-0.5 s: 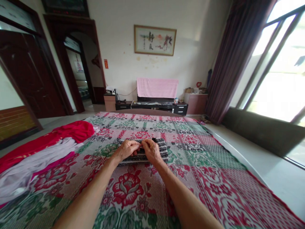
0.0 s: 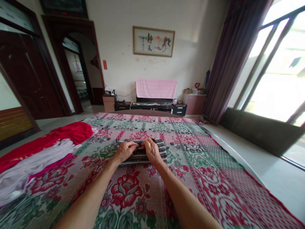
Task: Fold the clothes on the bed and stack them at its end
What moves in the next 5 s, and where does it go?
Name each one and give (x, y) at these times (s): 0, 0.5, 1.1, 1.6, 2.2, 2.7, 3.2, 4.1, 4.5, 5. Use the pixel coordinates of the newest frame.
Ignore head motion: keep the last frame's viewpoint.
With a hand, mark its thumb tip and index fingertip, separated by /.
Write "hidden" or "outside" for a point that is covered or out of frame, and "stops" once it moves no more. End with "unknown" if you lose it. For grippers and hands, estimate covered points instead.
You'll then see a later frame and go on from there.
black-and-white striped sweater: (141, 153) (141, 152) (142, 153) (141, 153) (141, 152) (143, 152) (144, 151) (142, 156) (142, 157) (146, 161)
left hand: (137, 146)/(139, 147) (137, 147)/(140, 148) (135, 145)/(137, 144) (124, 146)/(121, 141) (126, 145)/(124, 146) (127, 146)/(126, 146) (127, 148)/(128, 144) (127, 157)/(126, 159) (126, 158)/(125, 160) (133, 167)/(132, 167)
right hand: (146, 141)/(142, 146) (140, 138)/(139, 145) (164, 132)/(163, 129) (158, 144)/(160, 147) (159, 142)/(157, 140) (161, 138)/(163, 134) (169, 144)/(170, 143) (166, 147)/(169, 144) (164, 146)/(166, 142) (158, 149)/(161, 138)

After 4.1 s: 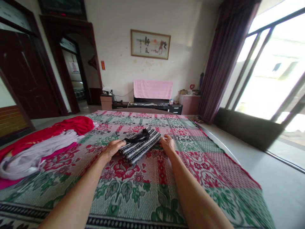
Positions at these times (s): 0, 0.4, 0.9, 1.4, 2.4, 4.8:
black-and-white striped sweater: (140, 144) (138, 144) (142, 144) (147, 144) (145, 142) (218, 133)
left hand: (126, 143)/(125, 146) (126, 143)/(125, 146) (132, 149)/(131, 151) (137, 140)/(132, 145) (143, 139)/(139, 144) unknown
right hand: (161, 137)/(163, 136) (159, 135)/(161, 134) (154, 137)/(157, 129) (154, 137)/(158, 141) (155, 141)/(158, 143) (197, 135)/(202, 135)

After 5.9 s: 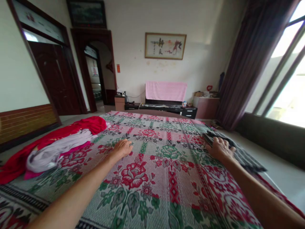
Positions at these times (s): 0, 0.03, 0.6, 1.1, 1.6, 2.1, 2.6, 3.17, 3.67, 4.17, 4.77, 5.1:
black-and-white striped sweater: (234, 153) (218, 145) stops
red printed T-shirt: (62, 133) (62, 133) (62, 133) (62, 133) (69, 130) (86, 141) (106, 142) (110, 144) (114, 143) (123, 144) (131, 145) (131, 145)
left hand: (131, 146)/(132, 145) (129, 146)/(130, 145) (124, 145)/(125, 143) (102, 136)/(103, 134) (73, 132)/(69, 135) (125, 142)/(126, 143) (144, 138)/(143, 141) (110, 140)/(109, 136) (111, 139)/(111, 138) (121, 140)/(122, 143) (112, 145)/(114, 143) (108, 154)/(115, 148)
right hand: (207, 143)/(211, 140) (202, 143)/(205, 138) (155, 145)/(155, 143) (156, 146)/(155, 144) (156, 146)/(155, 144) (156, 146)/(155, 144) (159, 141)/(157, 142) (147, 148)/(146, 144) (148, 148)/(145, 149) (165, 137)/(163, 136) (152, 142)/(153, 146) (155, 150)/(152, 150)

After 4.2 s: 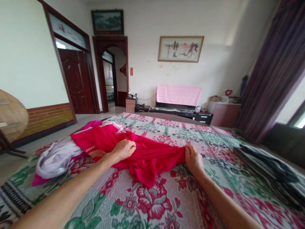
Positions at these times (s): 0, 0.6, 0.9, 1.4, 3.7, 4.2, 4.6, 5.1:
red printed T-shirt: (136, 151) (146, 154) (145, 154) (154, 146) (148, 151) (152, 153) (151, 153) (152, 158)
left hand: (135, 147)/(135, 150) (125, 153)/(126, 149) (120, 163)/(128, 156) (128, 132)/(129, 133) unknown
right hand: (187, 148)/(183, 147) (174, 156)/(174, 160) (175, 164)/(171, 163) (188, 142)/(184, 141) (188, 162)/(192, 167) (195, 152)/(192, 154) (182, 158)/(180, 157) (185, 163)/(181, 164)

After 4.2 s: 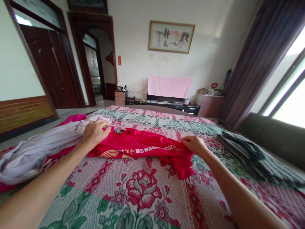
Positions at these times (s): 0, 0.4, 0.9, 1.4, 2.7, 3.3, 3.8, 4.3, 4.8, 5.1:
red printed T-shirt: (142, 145) (142, 145) (142, 150) (143, 151) (140, 150) (136, 141) (134, 147) (131, 145) (130, 141) (141, 141)
left hand: (109, 128)/(109, 128) (113, 137)/(114, 137) (112, 135)/(105, 141) (123, 139)/(130, 129) (113, 141)/(114, 136) (103, 116)/(103, 115) (96, 120)/(97, 118) (103, 116)/(103, 113) (127, 119)/(132, 119) (115, 125)/(117, 123)
right hand: (184, 141)/(181, 143) (172, 148)/(170, 147) (174, 152)/(171, 154) (176, 149)/(176, 152) (174, 149)/(175, 153) (165, 142)/(163, 144) (165, 149)/(163, 149) (148, 160)/(147, 139) (130, 144)/(136, 129) (160, 120)/(160, 121)

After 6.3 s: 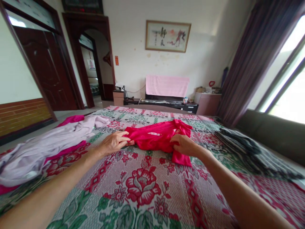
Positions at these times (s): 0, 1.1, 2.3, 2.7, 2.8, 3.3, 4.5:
red printed T-shirt: (158, 137) (157, 137) (154, 130) (151, 135) (150, 135) (150, 135) (152, 136)
left hand: (126, 140)/(130, 141) (115, 141)/(113, 145) (116, 135)/(121, 135) (116, 131)/(114, 136) (114, 128)/(111, 135) (114, 136)/(112, 139) (136, 148)/(134, 147)
right hand: (177, 146)/(170, 147) (192, 145)/(195, 150) (193, 137)/(186, 137) (193, 136)/(196, 145) (194, 137)/(196, 143) (185, 138)/(187, 141) (192, 146)/(204, 152)

